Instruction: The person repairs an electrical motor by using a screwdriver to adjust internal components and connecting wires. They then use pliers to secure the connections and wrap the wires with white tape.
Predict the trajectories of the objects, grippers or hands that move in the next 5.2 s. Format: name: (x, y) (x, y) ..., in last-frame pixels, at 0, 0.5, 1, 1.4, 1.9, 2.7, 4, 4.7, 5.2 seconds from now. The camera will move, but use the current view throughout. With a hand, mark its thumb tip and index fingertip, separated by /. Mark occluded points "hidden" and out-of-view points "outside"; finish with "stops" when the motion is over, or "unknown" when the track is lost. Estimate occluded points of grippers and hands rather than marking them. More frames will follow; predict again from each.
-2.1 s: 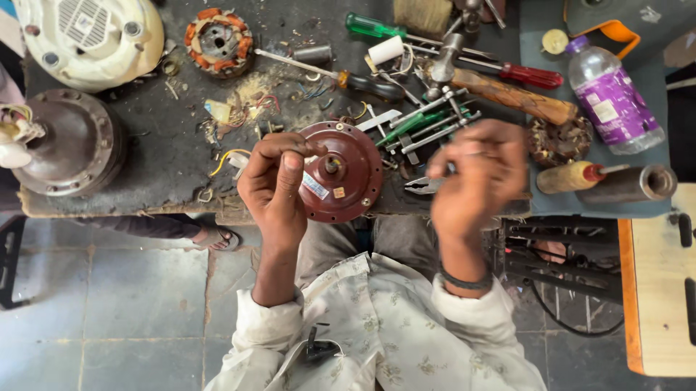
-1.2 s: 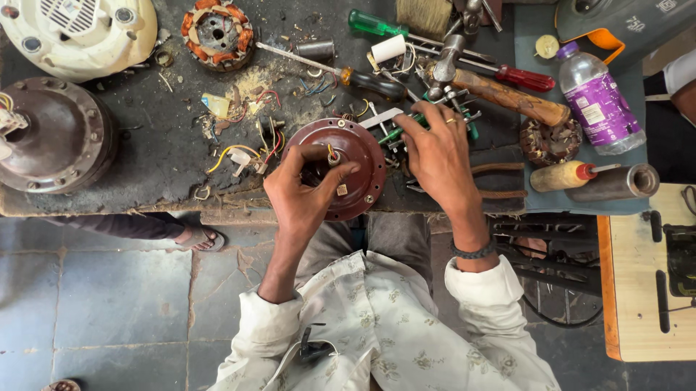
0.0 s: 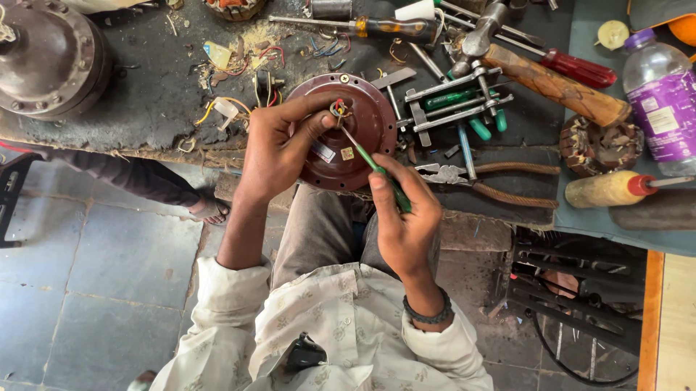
maroon round fan motor: (339, 131) (350, 127) (355, 121) (351, 124) (342, 120) (338, 119) (348, 119) (349, 123) (351, 117)
small green screwdriver: (376, 168) (363, 162) (363, 160) (361, 163) (356, 154) (357, 157) (343, 158) stops
left hand: (334, 116)/(341, 95) (343, 110)/(348, 89) (334, 108)/(342, 95) (335, 114)/(338, 100) (332, 110)/(332, 93) (332, 108)/(333, 89) (310, 76)/(323, 91) (330, 116)/(328, 99) (338, 116)/(336, 88)
right hand: (377, 179)/(378, 160) (355, 167)/(364, 145) (361, 170)/(365, 139) (357, 168)/(358, 137) (357, 164)/(349, 137) (357, 172)/(353, 146) (344, 168)/(341, 143) (357, 170)/(343, 139) (353, 170)/(347, 141)

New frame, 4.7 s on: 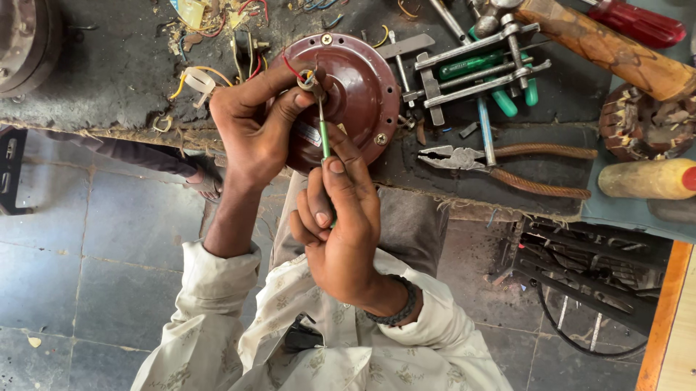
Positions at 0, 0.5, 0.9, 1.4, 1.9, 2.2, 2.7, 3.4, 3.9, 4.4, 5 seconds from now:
maroon round fan motor: (329, 103) (328, 100) (323, 98) (320, 101) (313, 104) (313, 101) (309, 106) (322, 104) (316, 108) (317, 104) (319, 102)
small green screwdriver: (325, 143) (327, 146) (333, 140) (326, 140) hidden hidden hidden (363, 84) (419, 2) (375, 111) (356, 139)
left hand: (308, 93)/(306, 70) (314, 95)/(311, 59) (316, 86)/(317, 61) (315, 87)/(301, 66) (328, 80)/(300, 83) (330, 85)/(301, 89) (327, 86)/(299, 89) (331, 90)/(305, 90) (320, 89)/(297, 85) (301, 83)/(301, 63) (298, 80)/(304, 58)
right hand: (338, 164)/(323, 123) (334, 164)/(328, 125) (334, 159)/(332, 123) (325, 149)/(326, 117) (359, 88)/(352, 73) (348, 84)/(351, 64) (348, 59)/(345, 50) (347, 90)/(353, 73) outside/(423, 22) (365, 114)/(364, 90) (337, 132)/(335, 101)

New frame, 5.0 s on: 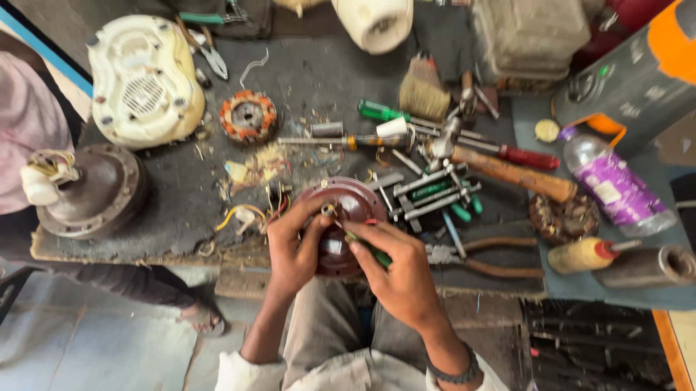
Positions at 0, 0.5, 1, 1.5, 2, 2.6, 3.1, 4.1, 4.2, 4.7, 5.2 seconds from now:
small green screwdriver: (368, 247) (360, 244) (353, 242) (350, 241) (348, 239) (353, 242) (343, 247) (342, 242) (341, 242) (352, 233) (363, 223)
left hand: (325, 214)/(328, 201) (328, 214)/(326, 200) (328, 211)/(326, 195) (325, 210)/(328, 196) (326, 211)/(325, 199) (330, 218)/(331, 207) (328, 213)/(324, 203) (326, 214)/(323, 202) (327, 214)/(324, 203) (339, 209)/(326, 204) (339, 212)/(321, 213)
right hand: (355, 243)/(351, 224) (348, 244)/(345, 220) (360, 242)/(345, 224) (349, 250)/(342, 225) (355, 241)/(340, 221) (350, 245)/(342, 220) (353, 246)/(336, 221) (344, 247)/(336, 225) (348, 245)/(339, 224) (358, 226)/(362, 218) (344, 220)/(345, 211)

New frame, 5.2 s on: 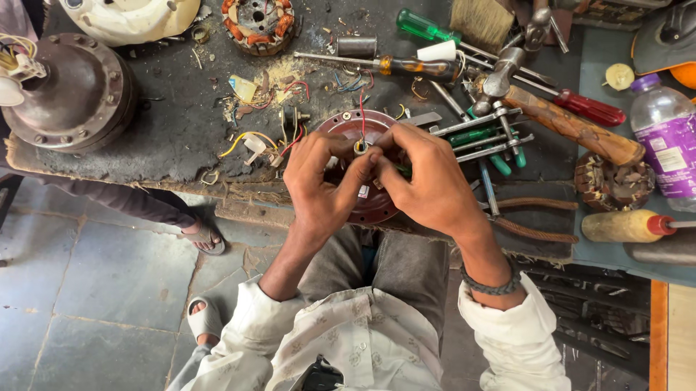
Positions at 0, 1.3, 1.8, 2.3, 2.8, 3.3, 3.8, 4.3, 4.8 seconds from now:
maroon round fan motor: (362, 166) (357, 169) (368, 168) (376, 170) (377, 170) (372, 170) stops
small green screwdriver: (400, 168) (435, 161) (464, 175) (491, 187) (403, 209) (393, 204) (381, 200) stops
left hand: (374, 152)/(352, 151) (372, 162)/(367, 140) (370, 164)/(363, 144) (360, 153)/(366, 140) (355, 155)/(365, 145) (358, 159)/(366, 147) (360, 160)/(361, 145) stops
right hand: (378, 162)/(381, 151) (408, 142)/(423, 132) (419, 154)/(415, 143) (468, 182)/(473, 155) (403, 217)/(396, 185) (393, 211)/(389, 184) (385, 207)/(369, 182) (393, 206)/(369, 184) (393, 204)/(370, 179)

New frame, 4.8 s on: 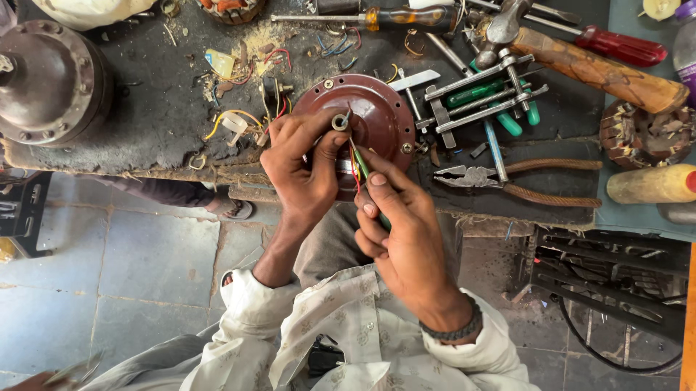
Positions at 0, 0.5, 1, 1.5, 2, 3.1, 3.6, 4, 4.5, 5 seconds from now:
small green screwdriver: (368, 178) (364, 176) (366, 153) (357, 162) (366, 156) (368, 170) (358, 178) (364, 173) stops
right hand: (378, 177)/(355, 150) (377, 180)/(354, 151) (370, 163)/(368, 143) (370, 164)/(361, 185) (378, 163)/(355, 148) (360, 169)/(355, 144) (372, 169)/(361, 180) (373, 167)/(358, 192) (377, 173)/(350, 176) (376, 176)/(353, 179)

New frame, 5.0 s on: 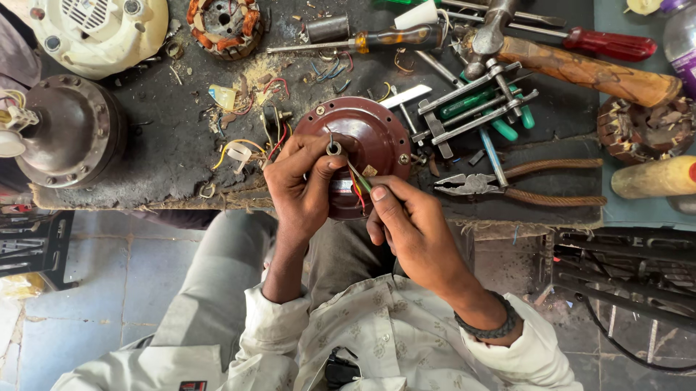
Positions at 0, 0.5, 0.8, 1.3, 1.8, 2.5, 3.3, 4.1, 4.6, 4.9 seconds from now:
maroon round fan motor: (350, 156) (352, 150) (356, 150) (356, 150) (353, 158) (344, 141) (343, 148) (350, 144) (346, 153) (346, 151)
small green screwdriver: (368, 188) (362, 186) (356, 194) (358, 199) (361, 180) hidden hidden hidden (454, 50) (454, 50)
left hand: (336, 155)/(337, 137) (336, 152)/(337, 141) (334, 154)/(338, 146) (333, 152)/(337, 142) (331, 158)/(330, 149) (332, 134)/(319, 122) (342, 136)/(324, 115) (351, 139)/(336, 121) (363, 125)/(344, 79) (328, 125)/(300, 69)
right hand: (379, 192)/(359, 196) (375, 184)/(364, 207) (367, 199)/(344, 209) (369, 194)/(356, 216) (362, 190)/(356, 180) (356, 151)/(360, 174) (361, 133)/(363, 122) (417, 66)/(424, 43) (370, 151)/(337, 102) (366, 155)/(343, 116)

